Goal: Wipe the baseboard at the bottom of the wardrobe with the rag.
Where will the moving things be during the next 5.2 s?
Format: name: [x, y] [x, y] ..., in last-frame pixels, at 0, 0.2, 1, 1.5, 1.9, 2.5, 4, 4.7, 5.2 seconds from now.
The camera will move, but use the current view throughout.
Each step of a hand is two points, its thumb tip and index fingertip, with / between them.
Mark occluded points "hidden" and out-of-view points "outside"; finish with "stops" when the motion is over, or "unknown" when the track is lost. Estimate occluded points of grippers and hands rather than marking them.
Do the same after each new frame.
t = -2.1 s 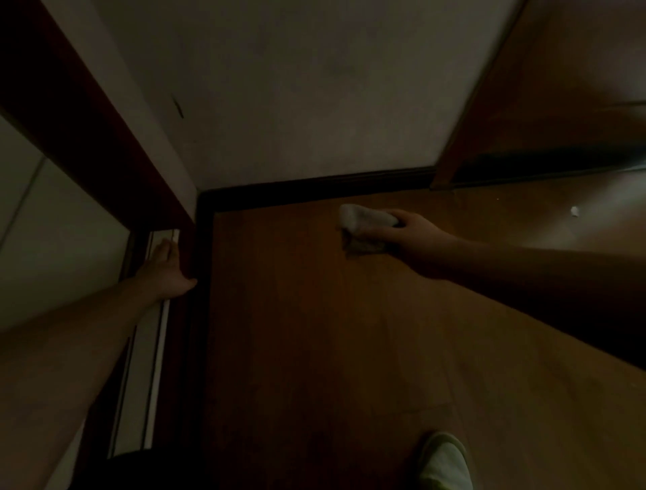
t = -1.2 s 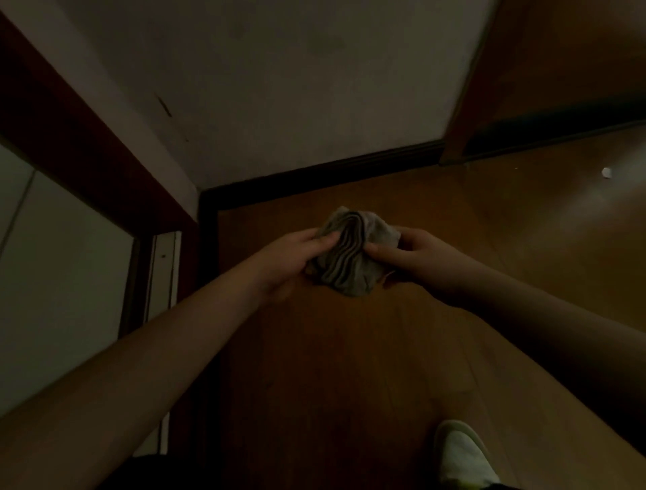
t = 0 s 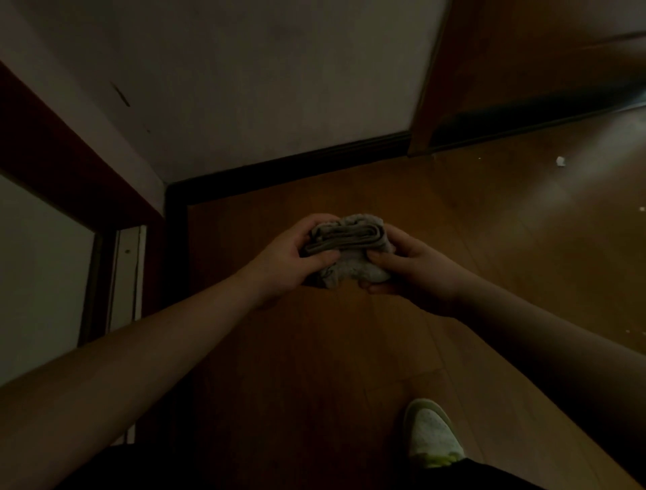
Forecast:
gray textured rag: [348, 250] [348, 254] [358, 240] [382, 224] [367, 239] [331, 224] [296, 206] [295, 183] [364, 169]
left hand: [337, 252]/[342, 223] [334, 254]/[346, 235] [350, 260]/[343, 228] [371, 275]/[377, 220] [339, 227]/[335, 200] [299, 234]/[294, 213] [289, 272]/[257, 232] stops
right hand: [369, 256]/[354, 228] [368, 260]/[365, 235] [378, 248]/[378, 221] [398, 208]/[366, 209] [370, 250]/[362, 231] [327, 237]/[328, 211] [295, 217]/[303, 199] [295, 190]/[306, 180] [361, 177]/[377, 175]

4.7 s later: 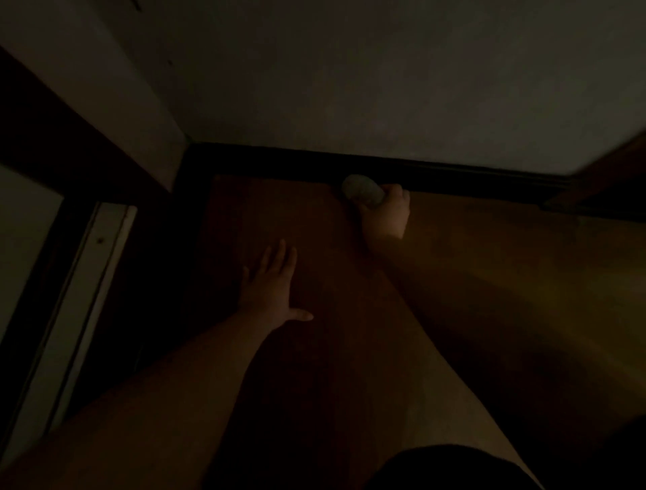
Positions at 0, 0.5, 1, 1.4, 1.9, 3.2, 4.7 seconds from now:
gray textured rag: [362, 191] [467, 204] [305, 173] [372, 175] [472, 192] [478, 173] [504, 205]
left hand: [311, 316]/[291, 244] [311, 317]/[293, 244] [311, 315]/[292, 245] [311, 316]/[293, 245] [310, 317]/[292, 245] [368, 294]/[367, 237] [390, 310]/[389, 239]
right hand: [358, 202]/[379, 192] [458, 215]/[481, 219] [294, 180]/[322, 171] [361, 179]/[388, 174] [455, 195]/[485, 198] [470, 180]/[493, 177] [504, 213]/[523, 203]

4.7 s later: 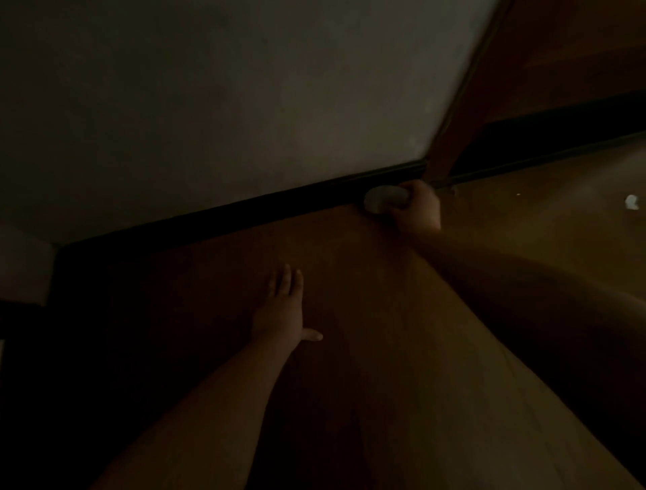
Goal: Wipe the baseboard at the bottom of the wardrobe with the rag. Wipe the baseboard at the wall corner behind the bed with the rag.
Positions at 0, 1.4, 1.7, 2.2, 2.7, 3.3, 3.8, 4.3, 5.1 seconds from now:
gray textured rag: [386, 199] [461, 169] [437, 239] [381, 362] [375, 359] [339, 442] hidden hidden hidden
left hand: [319, 333]/[296, 266] [318, 333]/[297, 266] [320, 335]/[296, 267] [324, 409]/[313, 339] [306, 408]/[315, 343] outside/[178, 368] unknown
right hand: [387, 207]/[400, 191] [454, 178]/[479, 167] [428, 248]/[451, 234] [377, 383]/[396, 343] [377, 384]/[395, 342] [331, 489]/[365, 393] unknown

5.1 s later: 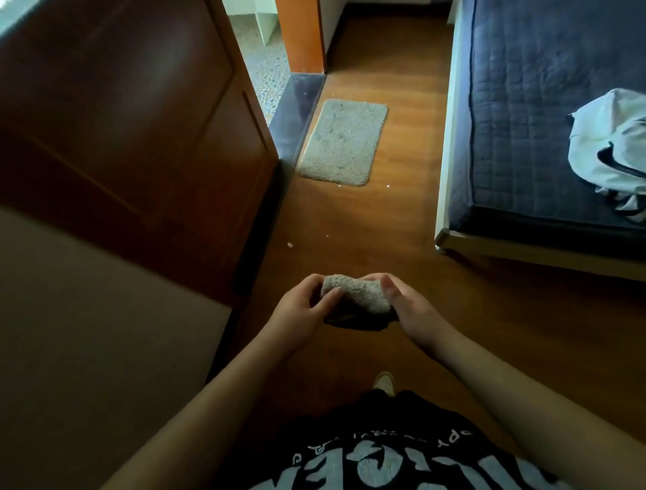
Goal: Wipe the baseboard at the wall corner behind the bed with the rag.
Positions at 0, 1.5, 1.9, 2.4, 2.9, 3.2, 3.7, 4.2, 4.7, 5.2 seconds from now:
gray textured rag: [357, 300] [369, 64] [382, 18] outside outside outside outside outside outside outside
left hand: [340, 290]/[339, 288] [357, 51]/[369, 66] [382, 13]/[380, 25] outside outside outside outside outside outside outside
right hand: [384, 274]/[358, 282] [374, 63]/[374, 61] [384, 7]/[385, 18] outside outside outside outside outside outside outside

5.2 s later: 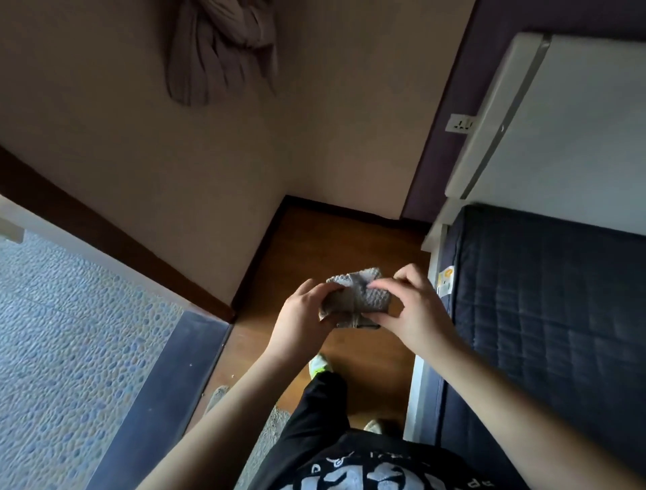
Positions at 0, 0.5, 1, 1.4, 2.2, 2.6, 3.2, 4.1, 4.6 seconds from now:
gray textured rag: [355, 297] [317, 216] [320, 174] [340, 132] [318, 140] [313, 136] [339, 121] [302, 135] [289, 130]
left hand: [340, 314]/[339, 284] [308, 200]/[305, 217] [316, 173]/[312, 174] [334, 137]/[330, 122] [320, 157]/[299, 138] [306, 143]/[295, 143] [336, 129]/[321, 120] [298, 142]/[288, 133] [284, 139]/[273, 122]
right hand: [371, 312]/[371, 285] [330, 192]/[324, 205] [326, 167]/[325, 157] [348, 128]/[343, 120] [320, 136]/[320, 145] [316, 138]/[316, 136] [343, 125]/[329, 115] [307, 142]/[290, 131] [296, 142]/[279, 122]

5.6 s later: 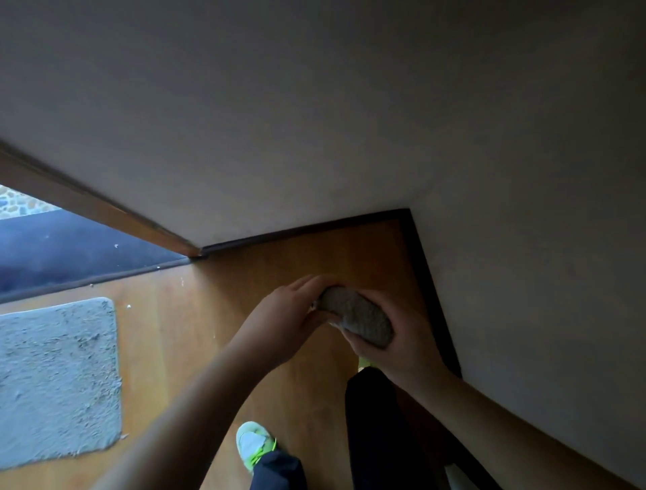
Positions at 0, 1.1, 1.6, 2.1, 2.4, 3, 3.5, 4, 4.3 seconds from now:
gray textured rag: [354, 314] [398, 231] [394, 226] [346, 233] [345, 235] [313, 238] [309, 244] [236, 257] [205, 268]
left hand: [333, 307]/[341, 282] [314, 297]/[305, 261] unknown
right hand: [345, 333]/[352, 295] [394, 233]/[399, 233] [387, 232]/[389, 230] [340, 240]/[346, 237] [341, 241]/[349, 237] [305, 246]/[317, 239] [305, 251]/[317, 239] [236, 264]/[241, 250] [206, 274]/[208, 261]

